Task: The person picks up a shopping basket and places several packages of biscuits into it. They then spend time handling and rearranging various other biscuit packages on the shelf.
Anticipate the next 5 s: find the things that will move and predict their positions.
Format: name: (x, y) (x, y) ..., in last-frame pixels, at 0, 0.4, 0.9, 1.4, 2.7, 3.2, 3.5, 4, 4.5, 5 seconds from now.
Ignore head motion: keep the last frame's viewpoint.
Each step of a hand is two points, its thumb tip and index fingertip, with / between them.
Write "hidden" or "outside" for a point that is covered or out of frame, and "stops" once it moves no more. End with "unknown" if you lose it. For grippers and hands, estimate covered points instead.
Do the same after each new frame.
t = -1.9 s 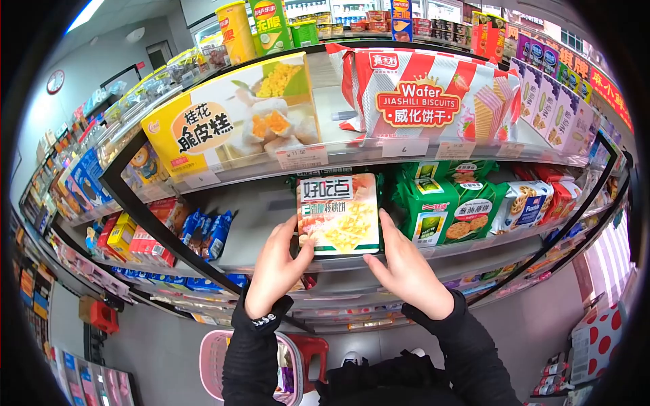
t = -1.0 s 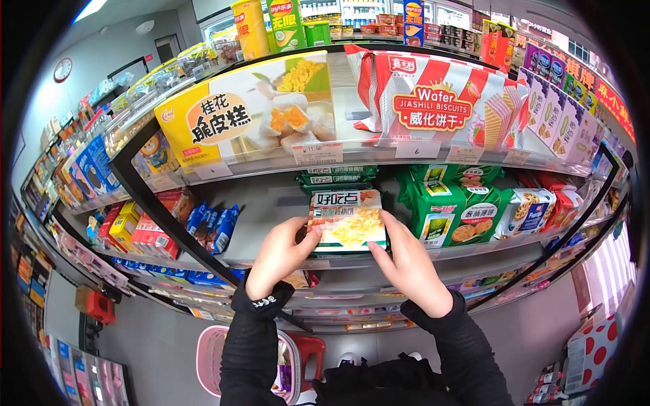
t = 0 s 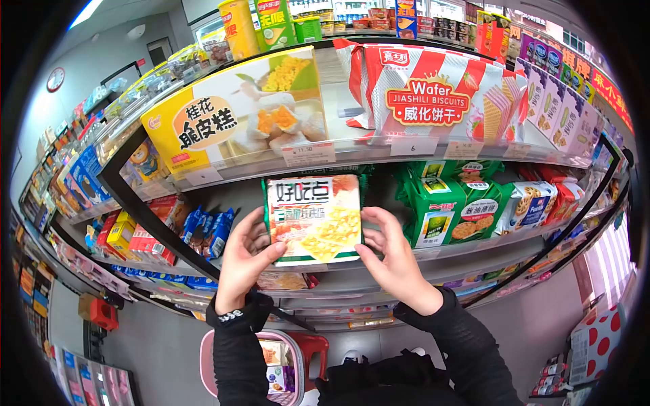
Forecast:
green-edged Haochidian walnut biscuit pack: (314, 218) (320, 222) (336, 219) (334, 221) (329, 211) (324, 215) (325, 212) (331, 218) (338, 217) (349, 214)
left hand: (283, 246)/(262, 208) (291, 240)/(285, 219) (315, 230)/(305, 220) (296, 220)/(286, 216) (280, 230)/(278, 219) (288, 238)/(278, 208) (295, 233)/(279, 191) (305, 238)/(293, 195) (302, 230)/(304, 212) (314, 225)/(312, 206)
right hand: (359, 249)/(368, 211) (360, 243)/(366, 208) (364, 239)/(373, 210) (365, 242)/(380, 205) (368, 248)/(387, 210) (359, 246)/(372, 203) (363, 231)/(383, 175) (366, 239)/(393, 189) (370, 233)/(388, 193) (381, 225)/(394, 190)

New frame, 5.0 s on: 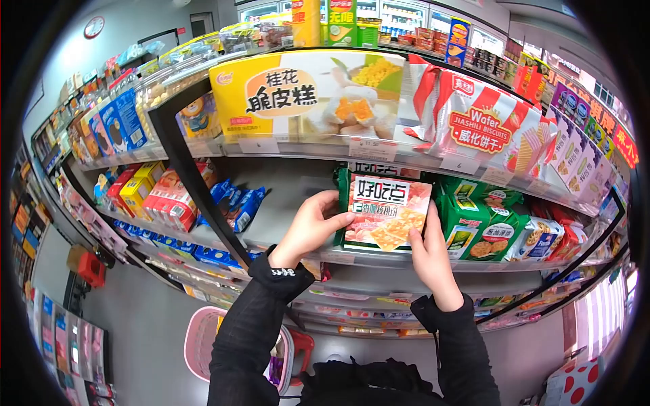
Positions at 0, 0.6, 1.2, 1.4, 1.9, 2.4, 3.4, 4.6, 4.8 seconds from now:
red-edged Haochidian biscuit pack: (313, 270) (313, 270) (291, 264) (287, 263) (293, 265) (327, 287) (366, 360) (285, 226) (278, 218)
left hand: (354, 217)/(353, 199) (316, 280)/(318, 260) (284, 295)/(266, 271) (284, 287)/(263, 261) (288, 284)/(268, 260) (297, 302)/(296, 289) (313, 365)/(307, 351) (244, 245)/(236, 222) (244, 237)/(233, 210)
right hand: (413, 229)/(429, 200) (401, 291)/(409, 258) (317, 282)/(328, 264) (315, 271)/(325, 260) (315, 273)/(323, 264) (354, 297)/(356, 280) (401, 384)/(406, 353) (324, 235)/(325, 207) (323, 226)/(311, 205)

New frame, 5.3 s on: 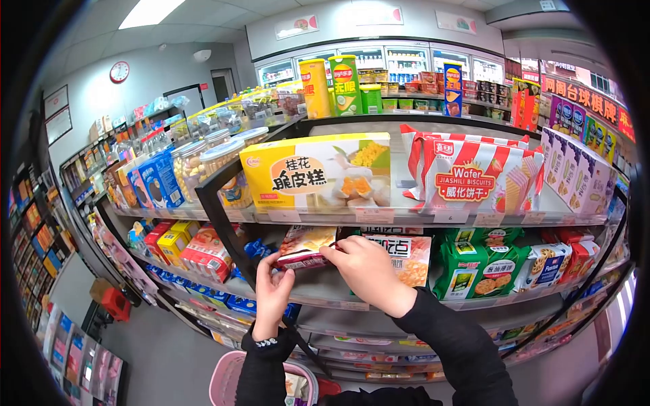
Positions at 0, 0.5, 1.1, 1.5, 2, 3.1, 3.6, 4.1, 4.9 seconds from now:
red-edged Haochidian biscuit pack: (308, 247) (300, 234) hidden hidden hidden (334, 239) (336, 237) (320, 236) (320, 236)
left hand: (291, 270)/(279, 251) (289, 237)/(281, 219) (284, 203)/(290, 197) (285, 207)/(291, 203) (297, 214)/(301, 213) (318, 234)/(319, 223) (312, 236)/(310, 235) (313, 336)/(319, 323) (317, 327)/(310, 315)
right hand: (343, 262)/(328, 250) (330, 253)/(314, 234) (319, 231)/(311, 218) (317, 233)/(312, 225) (315, 231)/(314, 225) (367, 369)/(356, 360) (367, 374)/(358, 365) (362, 327)/(367, 309) (356, 304)/(360, 302)

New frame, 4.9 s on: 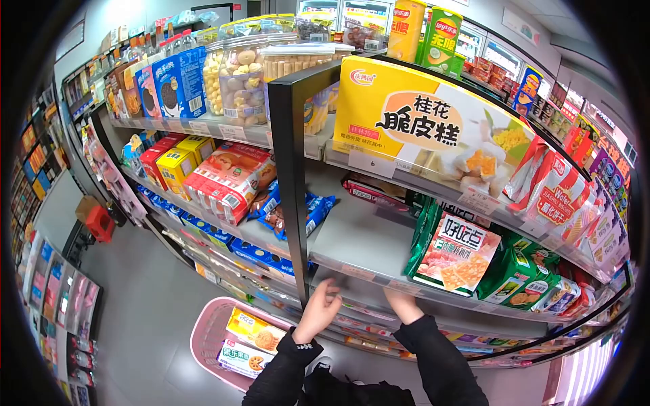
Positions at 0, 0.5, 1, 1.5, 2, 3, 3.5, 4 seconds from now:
red-edged Haochidian biscuit pack: hidden (368, 304) (342, 335) (368, 240) (367, 226) stops
left hand: (341, 297)/(333, 280) (344, 319)/(344, 303) (312, 370)/(307, 338) (344, 271)/(338, 246) (343, 257)/(331, 229) (331, 310)/(328, 287) (348, 275)/(344, 261) (343, 266)/(341, 256)
right hand: (383, 276)/(387, 274) (396, 336)/(394, 325) (387, 387)/(387, 362) (414, 296)/(421, 269) (408, 271)/(410, 252) (402, 326)/(403, 311) (364, 286)/(371, 267) (378, 279)/(382, 270)

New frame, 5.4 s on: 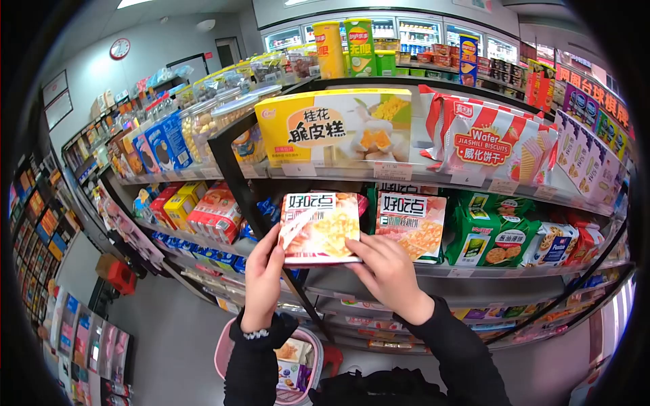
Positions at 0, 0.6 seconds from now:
red-edged Haochidian biscuit pack: (320, 228) (322, 213)
left hand: (282, 245)/(280, 224) (287, 223)/(286, 210)
right hand: (354, 266)/(354, 242) (348, 247)/(350, 226)

